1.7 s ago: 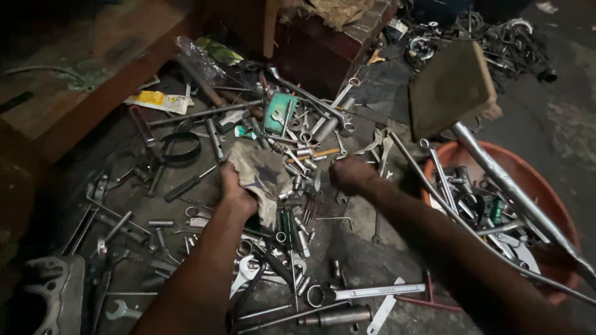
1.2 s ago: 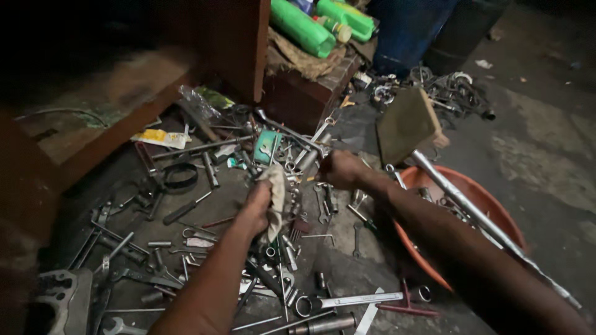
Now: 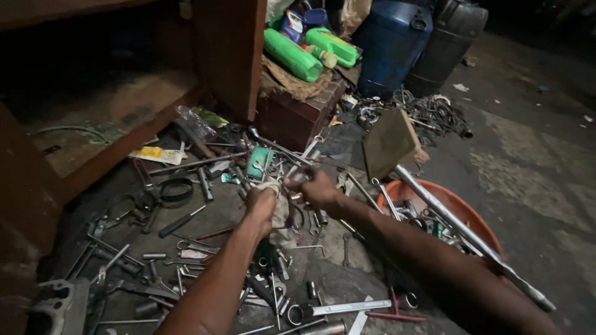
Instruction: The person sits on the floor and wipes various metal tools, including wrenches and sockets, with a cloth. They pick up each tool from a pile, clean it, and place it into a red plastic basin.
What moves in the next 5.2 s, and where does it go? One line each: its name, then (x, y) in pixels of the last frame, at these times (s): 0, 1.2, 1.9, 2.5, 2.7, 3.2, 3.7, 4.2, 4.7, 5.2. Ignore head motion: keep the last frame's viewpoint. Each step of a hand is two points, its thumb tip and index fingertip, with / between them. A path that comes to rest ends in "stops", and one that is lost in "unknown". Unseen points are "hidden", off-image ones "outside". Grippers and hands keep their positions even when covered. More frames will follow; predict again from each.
dirty beige cloth: (279, 212) (287, 197) (259, 203) (284, 211) (285, 228) (300, 227) (298, 223) (305, 213) (274, 216) (259, 213)
metal pliers: (296, 194) (299, 190) (314, 193) (301, 205) (305, 200) (307, 203) (306, 194) (299, 188) (314, 186) (331, 192)
left hand: (280, 188)/(284, 189) (279, 183)/(285, 181) (250, 180)/(256, 180) (283, 196)/(295, 196) (301, 214)/(302, 214) (300, 208)/(305, 210) (295, 200)/(303, 200) (289, 189)/(294, 188) (260, 197)/(263, 194) (245, 187)/(260, 187)
right hand: (285, 183)/(292, 181) (298, 185)/(304, 183) (312, 191)/(319, 195) (314, 208)/(309, 199) (315, 210)/(311, 186) (320, 213)/(315, 166) (311, 173)/(304, 182) (307, 164)/(305, 176) (328, 158)/(319, 169) (335, 156)/(318, 166)

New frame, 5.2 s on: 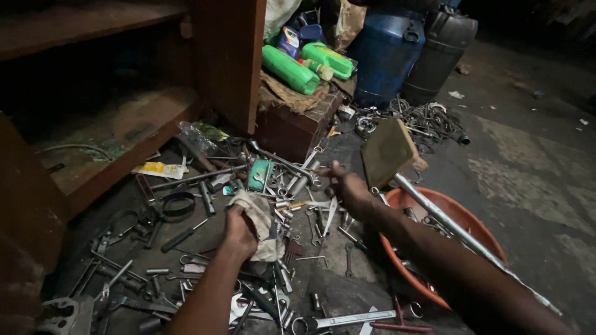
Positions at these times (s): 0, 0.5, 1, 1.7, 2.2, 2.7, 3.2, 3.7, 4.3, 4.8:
dirty beige cloth: (261, 223) (305, 190) (296, 209) (270, 196) (271, 193) (277, 222) (281, 197) (323, 244) (298, 236) (274, 206)
metal pliers: (332, 200) (289, 211) (305, 203) (285, 211) (285, 202) (291, 214) (295, 203) (308, 218) (415, 250) hidden
left hand: (246, 198)/(261, 197) (275, 190)/(290, 190) (298, 196)/(304, 202) (269, 191)/(274, 189) (265, 179)/(273, 179) (270, 189)/(282, 195) (284, 189)/(285, 183) (306, 197)/(309, 196) (288, 201)/(300, 205) (252, 180)/(273, 180)
right hand: (334, 164)/(318, 175) (292, 226)/(296, 219) (302, 219)/(292, 203) (286, 208)/(284, 209) (292, 198)/(286, 211) (292, 213)/(299, 226) (305, 205)/(315, 215) (315, 233)/(317, 227) (420, 262)/(416, 253) (394, 247)/(401, 245)

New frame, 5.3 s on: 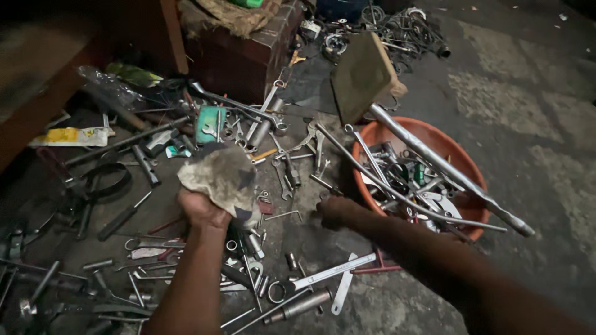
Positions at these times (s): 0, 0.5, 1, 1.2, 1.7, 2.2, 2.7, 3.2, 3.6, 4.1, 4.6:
dirty beige cloth: (223, 179) (255, 192) (259, 212) (281, 199) (242, 185) (237, 199) (233, 203) (245, 220) (272, 203) (252, 191) (245, 189)
small dark open-end wrench: (323, 207) (321, 210) (278, 185) (265, 185) (256, 192) (261, 207) (253, 200) (288, 177) (278, 182) (260, 199) (239, 209)
left hand: (186, 164)/(213, 151) (221, 167)/(237, 170) (250, 175)/(267, 183) (250, 171)/(258, 170) (226, 166)/(237, 163) (231, 190)/(235, 177) (226, 187)/(230, 174) (237, 200)/(244, 195) (257, 187)/(268, 182) (241, 179)/(258, 181) (227, 184)/(237, 180)
right hand: (328, 223)/(324, 216) (322, 224)/(329, 217) (281, 186)/(281, 191) (263, 186)/(269, 188) (260, 197)/(264, 199) (271, 212)/(271, 215) (265, 205)/(266, 211) (287, 188)/(290, 183) (277, 167)/(278, 177) (259, 210)/(257, 211) (237, 230)/(239, 220)

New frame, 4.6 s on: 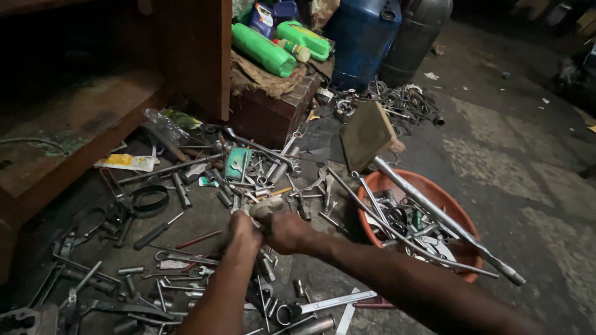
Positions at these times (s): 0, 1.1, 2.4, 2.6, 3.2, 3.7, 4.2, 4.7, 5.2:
dirty beige cloth: (264, 210) (257, 237) (256, 164) (236, 172) (242, 205) (243, 208) (276, 205) (249, 175) (230, 176)
small dark open-end wrench: (260, 223) (294, 199) hidden hidden hidden hidden hidden hidden hidden
socket wrench with sliding T-bar: (304, 208) (304, 208) (304, 208) (304, 208) (304, 208) (298, 210) (285, 167) (267, 142) (200, 152)
left hand: (249, 205)/(258, 202) (256, 204)/(264, 213) (241, 140)/(252, 141) (224, 144)/(237, 145) (213, 181)/(236, 178) (219, 186)/(242, 185) (254, 187)/(269, 185) (251, 120)/(270, 150) (191, 118)/(213, 154)
right hand: (261, 232)/(262, 226) (303, 207)/(302, 206) (251, 333)/(230, 325) (267, 211)/(259, 214) (301, 215)/(314, 213) (298, 210)/(304, 210) (279, 163)/(287, 167) (275, 197)/(275, 162) (301, 153)/(287, 153)

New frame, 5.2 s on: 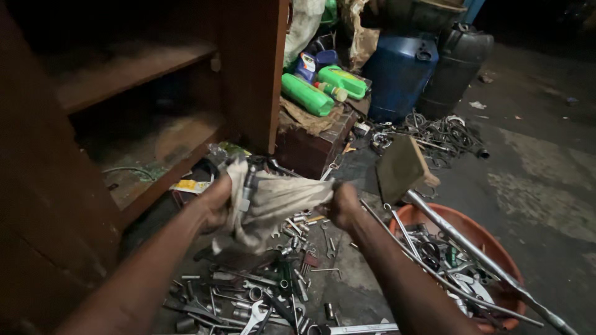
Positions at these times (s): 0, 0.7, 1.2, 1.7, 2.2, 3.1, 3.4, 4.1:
dirty beige cloth: (272, 205) (261, 211) (271, 217) (277, 208) (276, 219) (264, 218) (263, 221) (268, 199)
socket wrench with sliding T-bar: (250, 186) (276, 189) (285, 189) (288, 192) (288, 191) (270, 176) (285, 184) (277, 188)
left hand: (244, 161)/(259, 187) (273, 184)/(284, 194) (286, 184)/(295, 200) (271, 173)/(283, 191) (279, 175)/(280, 185) (249, 168)/(260, 183) (278, 174)/(288, 196) (273, 181)/(279, 182)
right hand: (332, 185)/(319, 185) (275, 197)/(277, 180) (283, 197)/(282, 183) (303, 207)/(308, 201) (294, 202)/(300, 207) (313, 186)/(315, 178) (286, 191)/(289, 186) (292, 182)/(294, 181)

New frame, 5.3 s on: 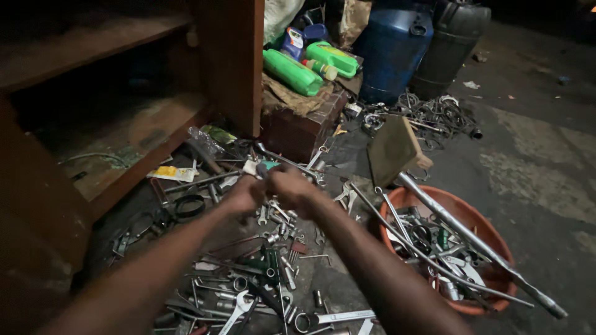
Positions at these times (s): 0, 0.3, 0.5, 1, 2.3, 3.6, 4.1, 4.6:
dirty beige cloth: (253, 175) (273, 229) (269, 235) (229, 187) (250, 213) (264, 174) (254, 204) (253, 232)
socket wrench with sliding T-bar: (264, 173) (289, 186) (283, 182) (274, 163) (279, 173) (286, 179) (284, 176) (271, 188)
left hand: (268, 190)/(269, 188) (271, 189)/(284, 196) (271, 189)/(277, 193) (231, 175)/(235, 180) (264, 183)/(270, 185) (261, 172)/(265, 166) (260, 178)/(262, 175) (250, 182)/(255, 189)
right hand: (262, 190)/(263, 182) (292, 195)/(287, 181) (285, 190)/(289, 179) (280, 174)/(284, 178) (290, 149)/(290, 141) (281, 177)/(283, 175) (278, 185)/(280, 169) (273, 201)/(264, 185)

